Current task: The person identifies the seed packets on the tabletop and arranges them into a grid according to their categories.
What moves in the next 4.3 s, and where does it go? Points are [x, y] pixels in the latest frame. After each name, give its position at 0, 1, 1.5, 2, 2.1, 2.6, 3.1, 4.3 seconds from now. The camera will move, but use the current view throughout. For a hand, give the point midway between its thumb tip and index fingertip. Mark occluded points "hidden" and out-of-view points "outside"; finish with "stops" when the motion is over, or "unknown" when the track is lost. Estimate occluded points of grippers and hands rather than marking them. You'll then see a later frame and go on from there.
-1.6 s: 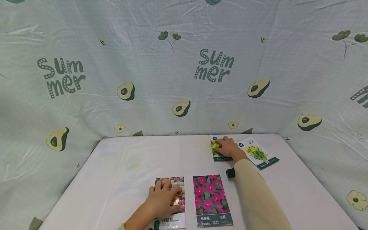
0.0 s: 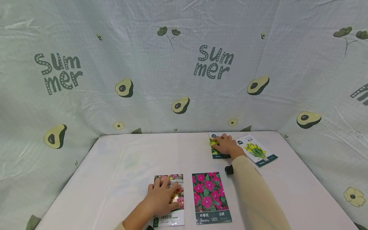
sunflower seed packet: [221, 145] [221, 145] [220, 146] [218, 146] [218, 146] [217, 147] [215, 148] [211, 149]
right hand: [211, 142] [210, 142] [209, 143] [208, 144] [208, 144] [207, 144] [205, 145] [201, 146]

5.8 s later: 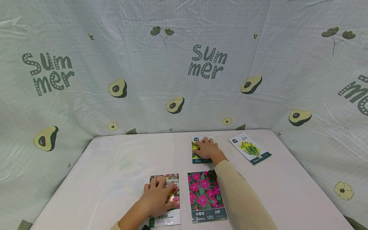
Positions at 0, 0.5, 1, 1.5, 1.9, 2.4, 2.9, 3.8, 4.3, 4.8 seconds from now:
sunflower seed packet: [202, 149] [202, 149] [201, 148] [199, 149] [197, 149] [195, 150] [192, 151] [190, 152] [188, 151] [185, 152]
right hand: [192, 146] [191, 146] [190, 145] [187, 146] [186, 146] [184, 147] [182, 147] [179, 149] [177, 149] [175, 150]

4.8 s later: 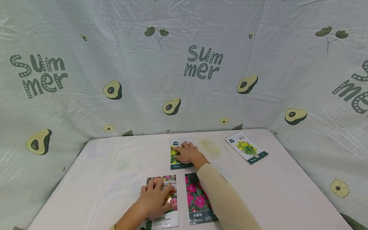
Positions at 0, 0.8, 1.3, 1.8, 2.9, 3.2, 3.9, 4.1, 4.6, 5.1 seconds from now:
sunflower seed packet: [182, 155] [178, 155] [176, 155] [173, 155] [170, 156] [169, 156] [166, 156] [165, 156] [163, 157] [162, 157]
right hand: [171, 152] [168, 154] [165, 153] [163, 154] unknown

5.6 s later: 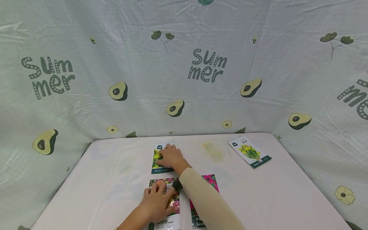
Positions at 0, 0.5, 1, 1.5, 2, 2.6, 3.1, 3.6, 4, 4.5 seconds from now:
right hand: [155, 157] [155, 158] [155, 157] [161, 153] [173, 155] [199, 153] [221, 149] [231, 148] [237, 146] [241, 145]

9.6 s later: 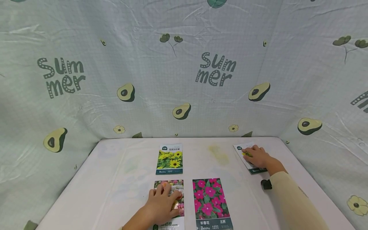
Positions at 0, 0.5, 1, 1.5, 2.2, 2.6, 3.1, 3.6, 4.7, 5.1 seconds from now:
white seed packet with yellow bouquet: [251, 158] [251, 158] [250, 158] [248, 159] [247, 159] [246, 159] [246, 159] [244, 159] [241, 159] [239, 160]
right hand: [241, 154] [241, 155] [239, 155] [238, 155] [237, 156] [236, 156] [234, 156] [233, 156] [229, 155] [228, 156]

